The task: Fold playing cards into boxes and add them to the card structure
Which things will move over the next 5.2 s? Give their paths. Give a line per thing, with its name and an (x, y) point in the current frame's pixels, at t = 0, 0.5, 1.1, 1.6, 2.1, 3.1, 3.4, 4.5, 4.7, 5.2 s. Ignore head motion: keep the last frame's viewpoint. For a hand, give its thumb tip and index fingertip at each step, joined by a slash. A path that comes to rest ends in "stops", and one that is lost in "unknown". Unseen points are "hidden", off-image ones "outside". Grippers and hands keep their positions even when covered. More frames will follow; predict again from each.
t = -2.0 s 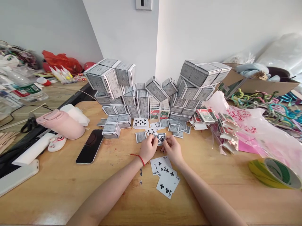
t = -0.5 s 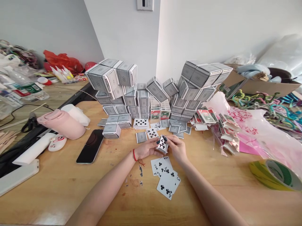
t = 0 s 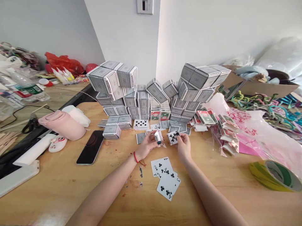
folded playing card piece: (159, 137) (162, 141) (161, 142) (162, 142) (161, 143) (162, 143) (161, 143) (165, 144) (167, 141) (162, 141)
left hand: (160, 143)/(159, 133) (163, 147)/(163, 135) (161, 149)/(161, 138) (161, 150)/(161, 140) (161, 151)/(160, 141) (160, 152)/(160, 140) (160, 151)/(160, 140) (161, 152)/(163, 138) (162, 150)/(165, 137) (162, 143)/(162, 137)
right hand: (176, 135)/(178, 136) (168, 139)/(167, 141) (167, 141)/(163, 136) (166, 141)/(163, 135) (165, 142)/(163, 136) (165, 143)/(163, 137) (164, 143)/(163, 137) (162, 145)/(164, 134) (163, 145)/(168, 132) (163, 149)/(165, 134)

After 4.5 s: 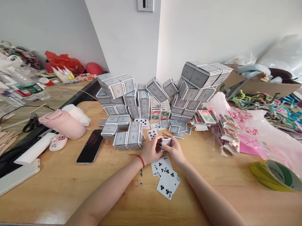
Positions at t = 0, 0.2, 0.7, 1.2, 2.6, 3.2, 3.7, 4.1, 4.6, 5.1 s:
left hand: (161, 151)/(163, 138) (162, 149)/(165, 136) (162, 142)/(162, 136) (162, 145)/(159, 133) (160, 146)/(162, 134) (161, 146)/(163, 135) (160, 146)/(162, 134) (161, 149)/(164, 136) (160, 142)/(160, 143) (162, 145)/(161, 148)
right hand: (162, 144)/(164, 134) (163, 144)/(168, 131) (163, 148)/(165, 134) (166, 142)/(167, 132) (166, 140)/(166, 147) (167, 139)/(166, 148) (163, 145)/(160, 143) (163, 146)/(163, 147) (166, 139)/(163, 144) (168, 138)/(168, 147)

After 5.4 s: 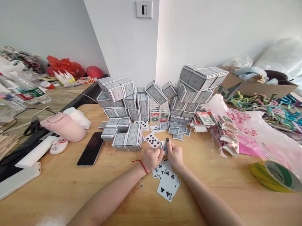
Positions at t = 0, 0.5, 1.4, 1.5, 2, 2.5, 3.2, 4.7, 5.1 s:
folded playing card piece: (164, 148) (182, 140) stops
folded grey card square: hidden hidden (140, 141) (140, 141) (140, 141) (140, 141) (161, 139) (144, 133) (145, 135)
block of grey card boxes: (128, 138) (126, 137) (111, 124) (111, 126) (108, 123) (104, 130) stops
left hand: (162, 150)/(160, 156) (148, 146)/(149, 141) (114, 132)/(117, 118) (108, 133)/(116, 120) (123, 127)/(119, 120) (133, 136)/(136, 125) (150, 144)/(151, 137) (145, 138)/(144, 128) (144, 138)/(145, 129)
right hand: (167, 141)/(171, 153) (178, 137)/(175, 142) (176, 139)/(173, 143) (176, 139)/(173, 142) (176, 138)/(173, 143) (176, 138)/(174, 139) (171, 141)/(171, 134) (157, 144)/(158, 135) (157, 146)/(158, 142)

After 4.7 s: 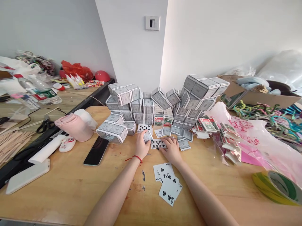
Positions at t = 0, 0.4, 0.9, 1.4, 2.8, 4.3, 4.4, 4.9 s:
folded grey card square: (148, 136) (149, 138) (149, 139) (150, 139) (152, 146) (153, 141) (153, 141) (151, 139)
folded grey card square: (176, 135) (176, 135) (176, 135) (176, 135) (176, 135) (171, 144) stops
black-pip playing card: (158, 144) (158, 146) (169, 139) (163, 144) (163, 153) (162, 142) (162, 142) (161, 140)
left hand: (149, 141)/(148, 132) (148, 141)/(149, 132) (150, 140)/(146, 128) (150, 141)/(149, 131) (156, 144)/(158, 143) (154, 140)/(153, 139) (154, 140)/(154, 139) (152, 139)/(152, 138)
right hand: (160, 148)/(161, 139) (160, 150)/(161, 146) (170, 143)/(169, 143) (168, 145)/(166, 140) (167, 151)/(162, 150) (171, 146)/(174, 137) (170, 146)/(172, 140) (171, 143)/(174, 141)

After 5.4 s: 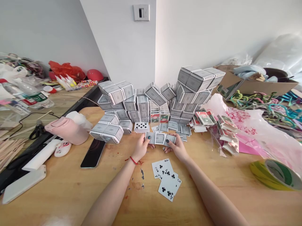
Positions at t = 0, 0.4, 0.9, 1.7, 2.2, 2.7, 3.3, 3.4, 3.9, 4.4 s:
folded grey card square: (150, 138) (150, 139) (150, 140) (155, 143) (155, 143) (154, 142) (154, 143) stops
folded grey card square: (170, 141) (170, 141) (171, 142) (167, 145) (167, 145) (166, 144) (165, 147) stops
black-pip playing card: (159, 139) (160, 140) (161, 141) (161, 144) (161, 144) (160, 143) (159, 145) stops
left hand: (151, 138)/(151, 138) (151, 138)/(150, 140) (152, 140)/(151, 141) (155, 142)/(153, 144) (155, 141)/(154, 144) (154, 140)/(153, 135) (153, 141)/(154, 138) stops
right hand: (168, 140)/(171, 135) (169, 142)/(169, 136) (169, 143)/(169, 137) (166, 145)/(166, 140) (165, 145)/(166, 141) (164, 146)/(167, 136) (161, 152)/(161, 139) (161, 152)/(161, 140) stops

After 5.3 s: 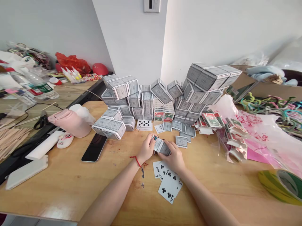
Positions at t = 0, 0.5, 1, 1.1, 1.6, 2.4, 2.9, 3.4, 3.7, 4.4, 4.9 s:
folded grey card square: (157, 143) (159, 136) (152, 130) (152, 130) (152, 130) (154, 130) (157, 134) (157, 134) (158, 135) stops
folded grey card square: (165, 149) (168, 145) (151, 142) (151, 142) (151, 142) (153, 142) (154, 147) stops
black-pip playing card: (161, 146) (164, 141) (151, 137) (151, 137) (152, 136) (153, 137) (156, 141) (155, 140) (157, 141) stops
four of clubs card: (168, 191) (168, 191) (168, 191) (168, 190) (164, 169) (165, 167) (170, 143) (172, 140) (171, 140) (173, 140) (170, 142)
three of clubs card: (176, 183) (176, 183) (177, 184) (176, 183) (166, 168) (165, 173) (164, 178) stops
two of clubs card: (161, 171) (161, 171) (161, 171) (161, 171) (159, 159) (161, 156) (164, 164) stops
left hand: (155, 139)/(158, 138) (159, 142)/(159, 139) (150, 133)/(151, 135) (150, 133)/(151, 135) (150, 134)/(151, 135) (152, 134)/(152, 134) (154, 137)/(155, 135) (153, 136)/(153, 130) (155, 137)/(155, 131) stops
right hand: (161, 152)/(162, 141) (161, 149)/(166, 138) (164, 182)/(155, 159) (162, 182)/(154, 159) (162, 154)/(163, 155) (163, 160)/(165, 151) (172, 141)/(169, 141) (174, 140)/(169, 136) (169, 144)/(172, 135) (170, 143)/(173, 135) (168, 146)/(169, 137)

